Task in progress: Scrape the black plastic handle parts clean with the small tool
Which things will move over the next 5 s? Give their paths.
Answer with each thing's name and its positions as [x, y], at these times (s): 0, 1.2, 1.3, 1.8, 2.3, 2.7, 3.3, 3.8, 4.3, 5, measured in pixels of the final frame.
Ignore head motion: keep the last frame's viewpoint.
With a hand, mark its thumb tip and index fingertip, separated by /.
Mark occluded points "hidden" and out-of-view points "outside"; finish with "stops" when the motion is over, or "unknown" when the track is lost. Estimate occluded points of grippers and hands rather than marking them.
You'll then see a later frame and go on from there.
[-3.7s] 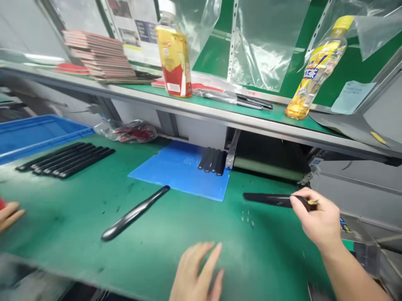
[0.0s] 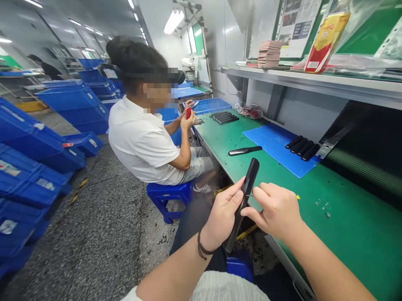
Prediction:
black plastic handle part: hidden [229, 179] [228, 179] [215, 176] [221, 185] [233, 207] [231, 219] [234, 213] [241, 203] [240, 218]
small yellow utility knife: [276, 196] [259, 207] [259, 207] [261, 206] [242, 211] [246, 215] [251, 221] [268, 207] [275, 203] [261, 218]
right hand: [242, 207]/[260, 205] [222, 230]/[243, 220] [223, 224]/[244, 219] [243, 211]/[248, 218] [231, 211]/[231, 208] [235, 216]/[237, 214] [225, 237]/[246, 225] [233, 222]/[250, 223] [241, 207]/[257, 214] [234, 226]/[254, 222]

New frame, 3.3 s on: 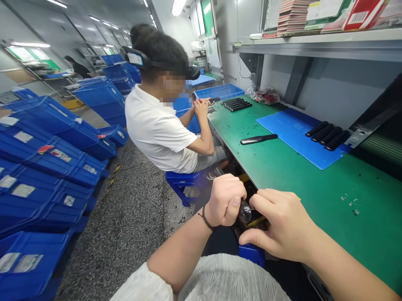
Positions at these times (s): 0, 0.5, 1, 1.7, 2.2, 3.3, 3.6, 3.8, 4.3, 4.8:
black plastic handle part: [244, 212] [247, 206] [255, 195] [254, 212] [255, 201] hidden hidden [246, 190] [233, 173] [220, 173]
small yellow utility knife: [267, 216] [287, 202] [296, 198] [279, 215] [298, 198] [280, 198] [281, 199] [282, 198] [273, 201] [277, 200]
left hand: [241, 198]/[242, 207] [242, 193]/[244, 204] [252, 192]/[255, 209] [248, 217]/[245, 218] [251, 199]/[249, 214] unknown
right hand: [237, 231]/[261, 220] [247, 217]/[266, 218] [256, 201]/[273, 208] [248, 221]/[270, 217] [257, 209]/[275, 210] [246, 205]/[261, 208] [244, 207]/[261, 207] [245, 204]/[262, 208] [233, 222]/[254, 213] [243, 200]/[257, 202]

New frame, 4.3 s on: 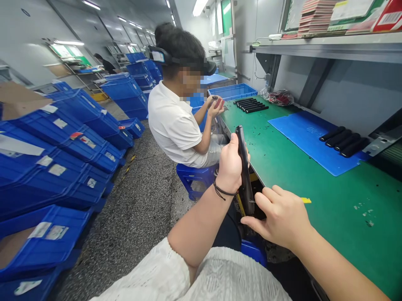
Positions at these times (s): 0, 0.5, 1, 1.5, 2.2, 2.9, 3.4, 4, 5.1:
black plastic handle part: [245, 170] [231, 169] [232, 170] [262, 195] [261, 202] [259, 192] [263, 195] [266, 191] [279, 179]
small yellow utility knife: [283, 201] [287, 200] [271, 193] [283, 210] [290, 209] [302, 200] [292, 199] [312, 199] [348, 171]
left hand: [232, 129]/[244, 148] [210, 147]/[219, 154] [212, 152]/[219, 159] [256, 184]/[259, 190] [256, 187]/[251, 197] [257, 172]/[249, 195] [264, 180]/[250, 198] [269, 176]/[258, 200] [271, 188]/[273, 178]
right hand: [242, 216]/[263, 210] [253, 196]/[266, 200] [257, 199]/[258, 181] [263, 203]/[270, 207] [255, 216]/[275, 219] [264, 203]/[279, 214] [258, 207]/[277, 207] [262, 198]/[281, 204] [329, 159]/[331, 172]

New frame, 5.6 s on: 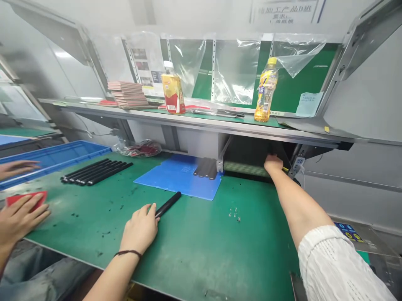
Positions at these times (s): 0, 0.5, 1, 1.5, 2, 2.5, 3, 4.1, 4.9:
black plastic handle part: [163, 208] [149, 217] stops
black plastic handle part: hidden hidden [241, 176] outside outside outside outside hidden outside
small yellow utility knife: [280, 167] [273, 165] [259, 160] [115, 299] outside outside outside [142, 261] [140, 269]
left hand: [157, 216]/[155, 208] [173, 245]/[176, 239] [167, 251]/[173, 239] outside/[112, 292] outside outside outside unknown
right hand: [262, 161]/[267, 158] [266, 160]/[269, 159] [246, 167]/[241, 156] outside outside outside outside outside/[119, 282] outside/[126, 296]

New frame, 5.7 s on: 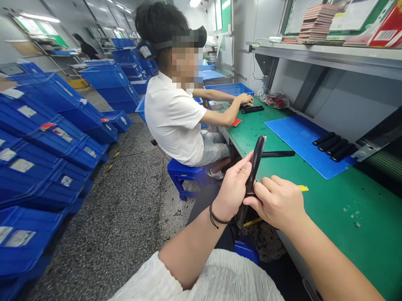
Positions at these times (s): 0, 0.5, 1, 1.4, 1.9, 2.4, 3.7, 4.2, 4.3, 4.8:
black plastic handle part: [251, 181] [239, 166] [231, 165] [226, 165] [241, 173] [236, 191] [250, 194] [244, 213] [246, 214] [251, 215]
small yellow utility knife: [283, 190] [271, 195] [272, 193] [294, 199] [267, 192] [267, 188] [295, 195] [291, 190] [289, 192] [298, 190]
left hand: [254, 161]/[257, 152] [239, 143]/[243, 140] unknown
right hand: [243, 197]/[261, 196] [229, 217]/[251, 206] [235, 202]/[252, 202] [275, 201]/[253, 179] [252, 194]/[257, 198] [261, 195]/[257, 185] [246, 200]/[264, 203] [258, 191]/[270, 192] [256, 194]/[271, 195] [255, 191]/[271, 197]

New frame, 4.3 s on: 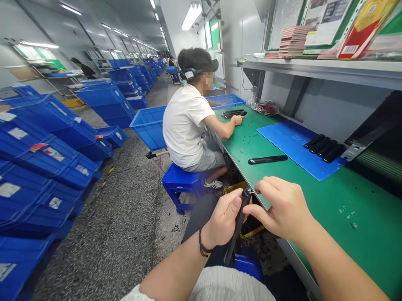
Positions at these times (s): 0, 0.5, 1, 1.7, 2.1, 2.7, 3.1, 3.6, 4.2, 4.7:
black plastic handle part: [238, 223] [243, 223] [237, 211] [233, 202] [221, 189] [215, 179] [213, 183] [222, 196] [231, 201] [237, 199]
small yellow utility knife: [278, 196] [287, 194] [273, 197] [267, 201] [258, 204] [265, 201] [279, 202] [287, 194] [281, 188] [259, 191]
left hand: [241, 194]/[249, 212] [246, 188]/[251, 206] [234, 171]/[242, 190] [223, 159]/[235, 174] [209, 144]/[221, 158] [197, 146]/[208, 154] [200, 149]/[211, 156] [216, 177]/[231, 187] [227, 186]/[240, 195] [233, 198]/[240, 206]
right hand: [246, 201]/[262, 202] [245, 199]/[263, 204] [234, 209]/[250, 207] [232, 209]/[246, 213] [219, 235]/[240, 220] [230, 214]/[248, 218] [258, 202]/[249, 192] [257, 190]/[263, 193] [265, 185]/[258, 187] [249, 201]/[252, 196]

